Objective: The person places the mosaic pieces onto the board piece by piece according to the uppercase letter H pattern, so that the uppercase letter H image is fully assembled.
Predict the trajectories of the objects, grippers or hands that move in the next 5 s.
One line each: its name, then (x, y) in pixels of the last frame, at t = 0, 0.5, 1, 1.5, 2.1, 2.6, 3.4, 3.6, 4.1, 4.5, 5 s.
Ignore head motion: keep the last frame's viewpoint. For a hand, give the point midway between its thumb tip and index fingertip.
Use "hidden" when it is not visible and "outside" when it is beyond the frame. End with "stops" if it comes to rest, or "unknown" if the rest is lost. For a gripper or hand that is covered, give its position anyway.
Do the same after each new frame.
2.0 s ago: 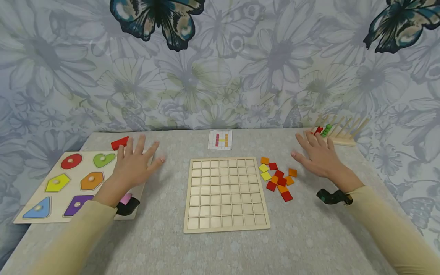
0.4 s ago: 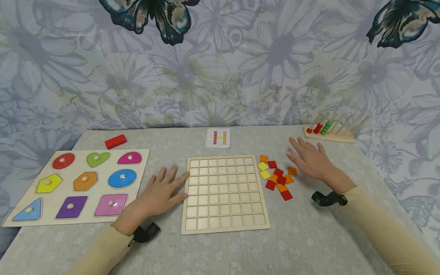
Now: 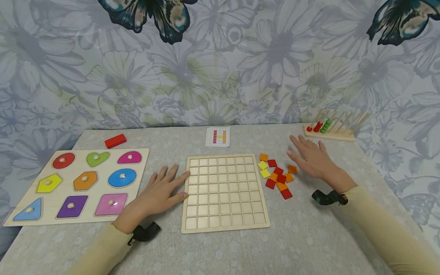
red square mosaic tile: (281, 179) (281, 179) (281, 179) (281, 179) (279, 178) (280, 177) (282, 174) (282, 174) (279, 172) (257, 165) (231, 166)
right hand: (283, 145) (282, 149) (276, 164) (274, 175) (274, 179) (275, 179) (276, 177) (276, 176) (273, 175) (251, 168) (225, 167)

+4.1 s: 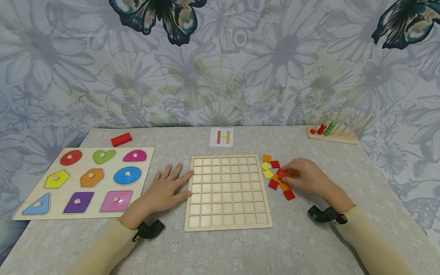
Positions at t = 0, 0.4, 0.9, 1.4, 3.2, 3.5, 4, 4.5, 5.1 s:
red square mosaic tile: (282, 173) (260, 166) (235, 166) (222, 167) (217, 167) stops
right hand: (276, 176) (255, 168) (229, 167) (215, 168) (210, 170) stops

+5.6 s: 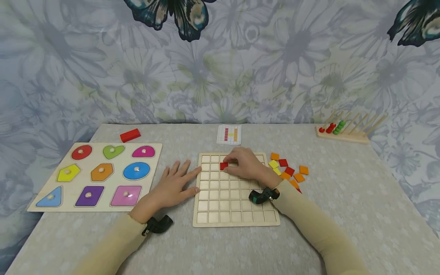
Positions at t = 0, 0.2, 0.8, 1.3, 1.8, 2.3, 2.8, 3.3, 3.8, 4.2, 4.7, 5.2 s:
right hand: (218, 167) (218, 166) (218, 167) (218, 166) (218, 166) (219, 166) (225, 160) (281, 157) (283, 158) (277, 162) stops

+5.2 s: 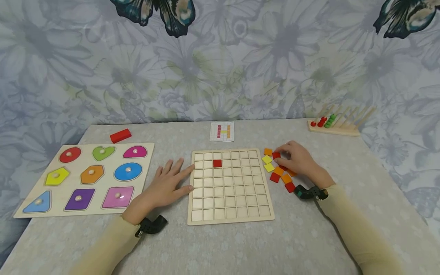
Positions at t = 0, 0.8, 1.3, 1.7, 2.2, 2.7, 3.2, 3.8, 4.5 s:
red square mosaic tile: (276, 155) (276, 154) (275, 154) (275, 155) (278, 150) (255, 143) (232, 146) (218, 158) (217, 161)
right hand: (271, 157) (270, 156) (270, 156) (270, 156) (270, 152) (248, 145) (226, 148) (212, 160) (211, 163)

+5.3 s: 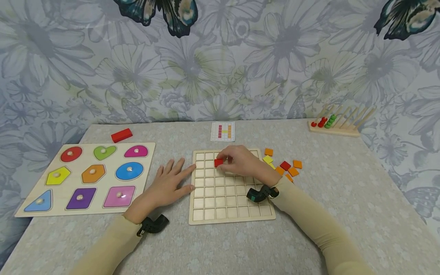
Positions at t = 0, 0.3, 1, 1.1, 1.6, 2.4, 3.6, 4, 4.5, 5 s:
red square mosaic tile: (219, 163) (218, 166) (219, 171) stops
right hand: (212, 164) (211, 168) (212, 174) (212, 173) (211, 173) (211, 173) (212, 172) (230, 164) (269, 160) (279, 165)

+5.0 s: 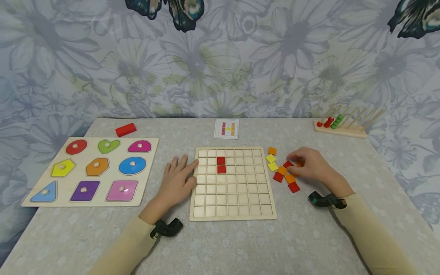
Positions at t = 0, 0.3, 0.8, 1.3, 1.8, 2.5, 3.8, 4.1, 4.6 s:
red square mosaic tile: (288, 165) (289, 165) (289, 164) (289, 163) (289, 163) (289, 160) (248, 162) (237, 164) (228, 167)
right hand: (282, 164) (283, 166) (285, 166) (284, 165) (284, 165) (284, 162) (241, 164) (231, 165) (222, 168)

